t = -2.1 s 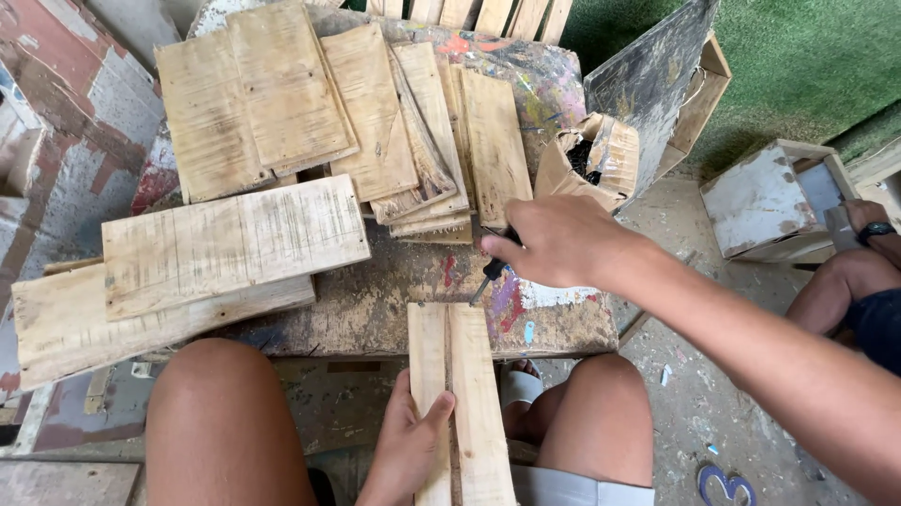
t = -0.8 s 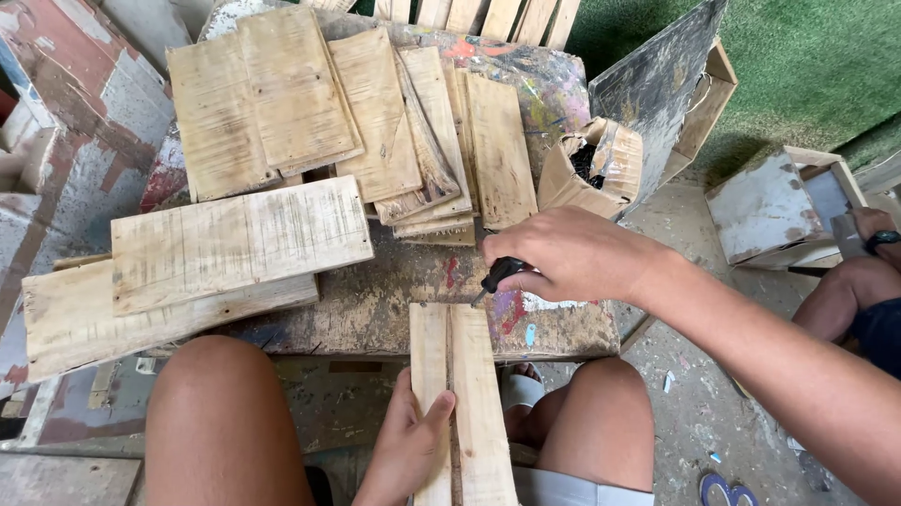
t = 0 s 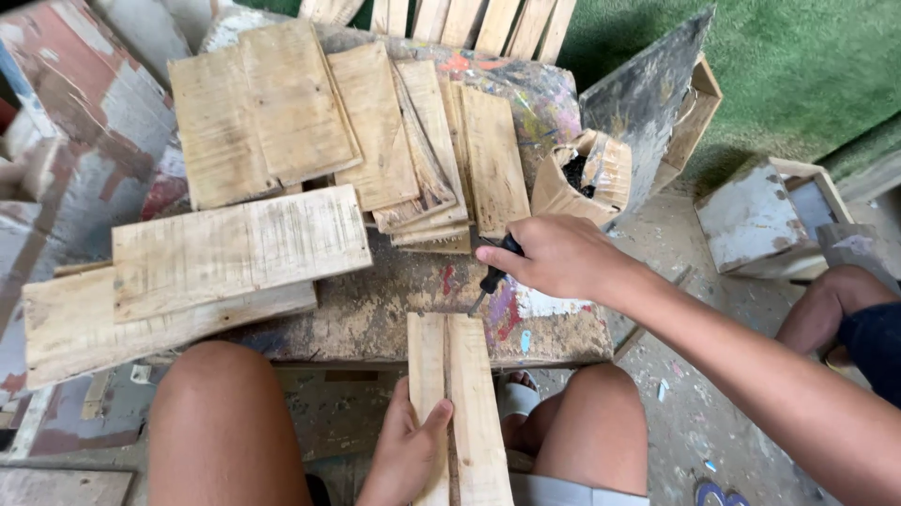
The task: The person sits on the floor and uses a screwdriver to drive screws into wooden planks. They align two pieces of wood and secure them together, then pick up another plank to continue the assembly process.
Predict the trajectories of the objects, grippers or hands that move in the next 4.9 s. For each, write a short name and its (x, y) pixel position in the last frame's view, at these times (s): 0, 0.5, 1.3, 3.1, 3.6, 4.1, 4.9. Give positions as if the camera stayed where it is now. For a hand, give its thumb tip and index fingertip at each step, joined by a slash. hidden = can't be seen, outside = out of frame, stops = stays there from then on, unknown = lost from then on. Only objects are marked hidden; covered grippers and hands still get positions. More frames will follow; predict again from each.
black-handled screwdriver: (494, 277) (489, 281) (495, 275) (556, 297) (489, 296) stops
wooden plank with dark stripe: (458, 419) (455, 409) (454, 401) (380, 407) (448, 406) (512, 405) (567, 394)
long pale plank with saw marks: (241, 252) (241, 252) (241, 252) (241, 252) (241, 252) (241, 252) (257, 229)
left hand: (446, 399)/(432, 373) (446, 397)/(439, 373) (447, 396)/(440, 375) (401, 414)/(428, 452) unknown
right hand: (478, 255)/(536, 264) (503, 294)/(502, 281) (491, 245)/(533, 255) (582, 323)/(557, 302) (494, 329)/(493, 292) (558, 371)/(509, 305) (645, 370)/(553, 316)

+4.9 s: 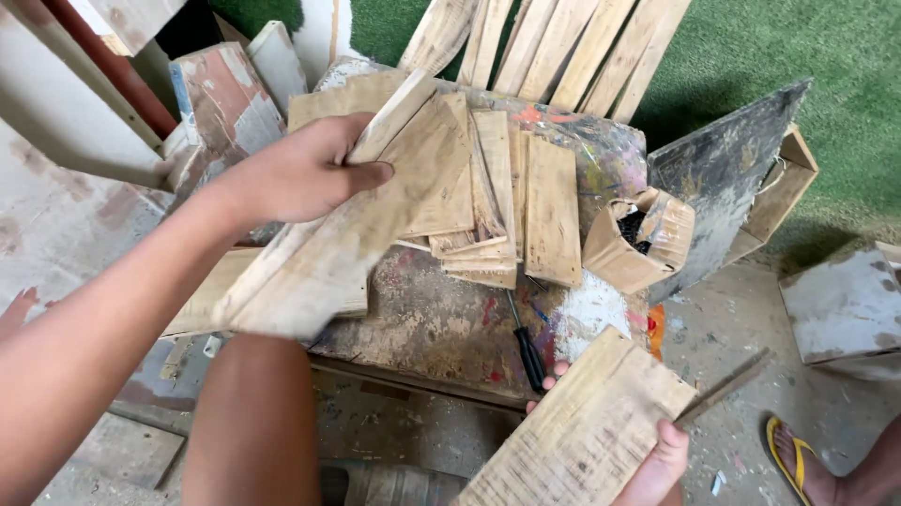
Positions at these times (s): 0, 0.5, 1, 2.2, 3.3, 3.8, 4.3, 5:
wooden plank with dark stripe: (580, 436) (539, 467) (538, 434) (517, 432) (501, 426) (505, 424) (509, 425) (503, 419)
long pale plank with saw marks: (331, 232) (373, 380) (356, 329) (357, 317) (357, 308) stops
left hand: (395, 169)/(364, 173) (416, 330)/(409, 298) (405, 331)/(442, 310) (411, 319)/(444, 295) (411, 313)/(435, 293) (410, 312)/(433, 287) (412, 314)/(439, 281) (413, 309)/(440, 278)
right hand: (663, 425)/(578, 357) (589, 420)/(514, 378) (502, 320)/(516, 318) (493, 299)/(495, 319) (478, 368)/(490, 310) (477, 360)/(481, 306) stops

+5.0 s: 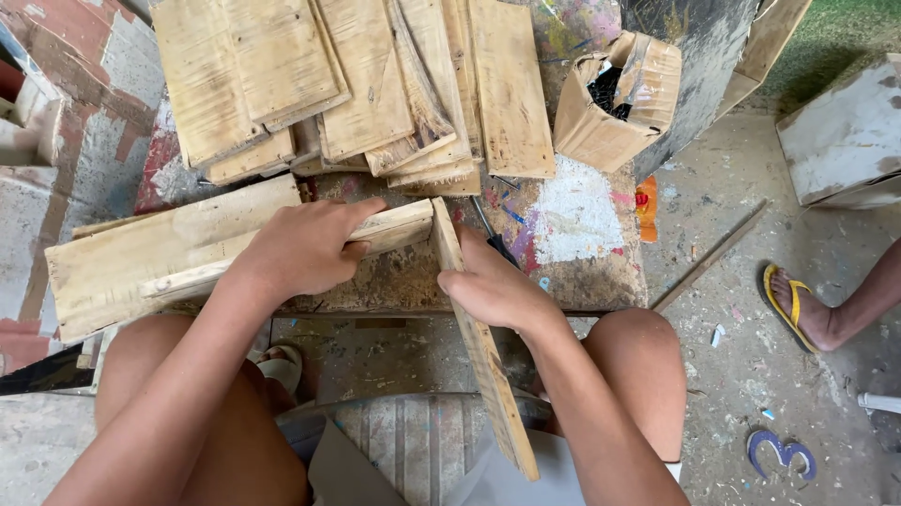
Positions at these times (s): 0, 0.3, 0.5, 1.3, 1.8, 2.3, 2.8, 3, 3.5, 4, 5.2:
wooden plank with dark stripe: (484, 342) (480, 344) (478, 344) (487, 336) (505, 337) (518, 356) (529, 353) stops
long pale plank with saw marks: (289, 253) (289, 253) (288, 253) (286, 258) (292, 270) (296, 282) (309, 284) (310, 279) (311, 280) (314, 278) (317, 273)
left hand: (356, 245)/(383, 201) (359, 247)/(386, 203) (365, 247)/(390, 209) (374, 241)/(393, 200) (383, 252)/(406, 211) (386, 257)/(407, 219) (397, 260)/(419, 224) (399, 259)/(423, 219) (400, 258)/(423, 226) (400, 258)/(427, 214) (406, 254)/(430, 209)
right hand: (442, 279)/(440, 229) (432, 277)/(428, 222) (435, 280)/(434, 232) (452, 281)/(460, 257) (452, 273)/(470, 252) (471, 286)/(482, 270) (476, 287)/(485, 271) (469, 293)/(483, 277) (478, 287)/(486, 276) (490, 288)/(489, 271) (492, 284)/(488, 275)

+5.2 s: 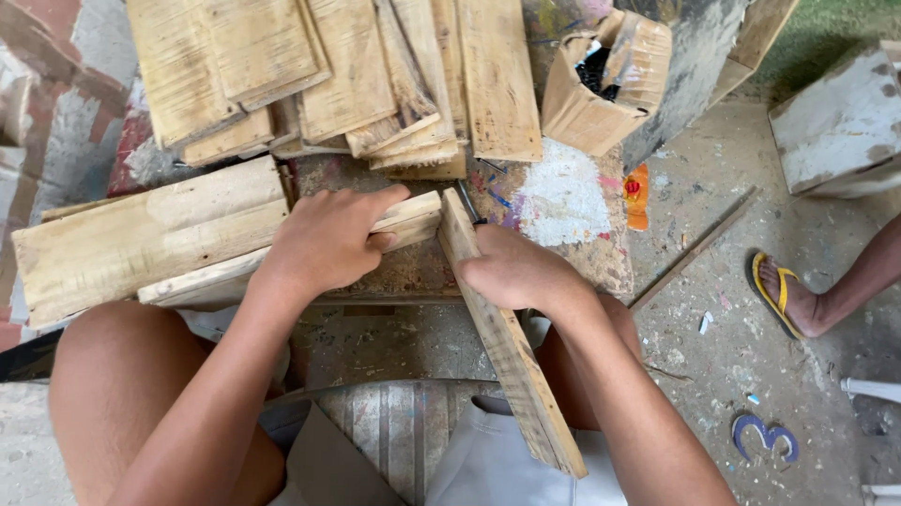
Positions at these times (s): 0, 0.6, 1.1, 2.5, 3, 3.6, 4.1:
wooden plank with dark stripe: (511, 337) (523, 327) (522, 314) (508, 342) (593, 281) (617, 222) (545, 128)
long pale plank with saw marks: (291, 254) (307, 245) (306, 243) (307, 265) (458, 180) (408, 263) (386, 209)
left hand: (385, 234)/(409, 189) (394, 238)/(402, 195) (381, 240)/(400, 201) (416, 223)/(449, 182) (484, 178)/(497, 101) (527, 325)/(416, 127) (511, 255)/(392, 29)
right hand: (472, 264)/(470, 257) (492, 275)/(502, 273) (494, 267)/(496, 272) (479, 269)/(488, 255) (567, 257)/(550, 139) (658, 295)/(498, 145) (608, 203)/(492, 51)

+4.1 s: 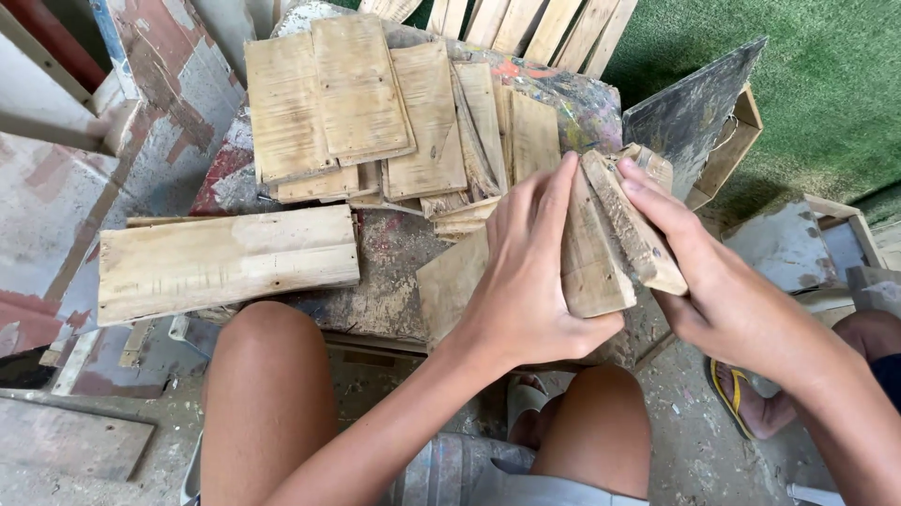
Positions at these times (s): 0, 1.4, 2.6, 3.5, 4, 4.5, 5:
wooden plank with dark stripe: (645, 232) (652, 224) (704, 208) (720, 214) (714, 227) (709, 230) (764, 213)
long pale plank with saw marks: (528, 267) (526, 258) (550, 230) (568, 225) (570, 239) (564, 234) (562, 236)
left hand: (612, 314)/(572, 158) (601, 294)/(559, 154) (584, 273)/(546, 133) (632, 272)/(564, 108) (630, 272)/(596, 154) (620, 274)/(583, 157) (632, 272)/(583, 134)
right hand: (673, 287)/(630, 182) (680, 279)/(613, 180) (703, 271)/(596, 161) (662, 258)/(582, 169) (694, 295)/(591, 178) (649, 289)/(614, 164) (683, 272)/(625, 169)

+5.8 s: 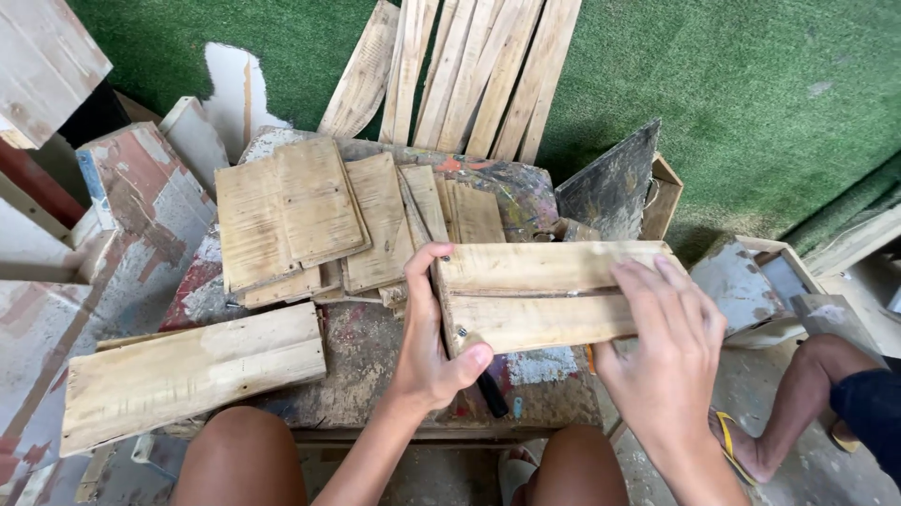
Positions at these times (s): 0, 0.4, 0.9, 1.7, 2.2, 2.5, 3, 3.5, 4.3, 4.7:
black-handled screwdriver: (490, 392) (490, 392) (502, 382) (520, 299) (492, 299) (472, 286) (491, 281) (686, 360) (820, 249) (808, 231)
wooden plank with dark stripe: (563, 295) (558, 301) (540, 297) (523, 298) (527, 301) (529, 301) (522, 304) (534, 301) (612, 279) (605, 274)
long pale plank with saw marks: (442, 320) (439, 319) (436, 314) (436, 315) (442, 317) (443, 316) (438, 316) (448, 321) (462, 350) (454, 350)
left hand: (486, 347)/(451, 255) (480, 350)/(450, 259) (473, 350)/(444, 259) (469, 353)/(446, 256) (476, 353)/(451, 258) (476, 351)/(451, 257) (476, 355)/(449, 259) (486, 352)/(460, 257) (488, 260)/(474, 242) (522, 216)/(502, 240)
right hand: (613, 336)/(616, 269) (647, 363)/(685, 354) (501, 394)/(506, 382) (597, 331)/(563, 289) (585, 328)/(552, 287) (577, 302)/(534, 291) (569, 302)/(543, 269) (708, 337)/(696, 334) (800, 256)/(778, 248) (796, 241)/(777, 237)

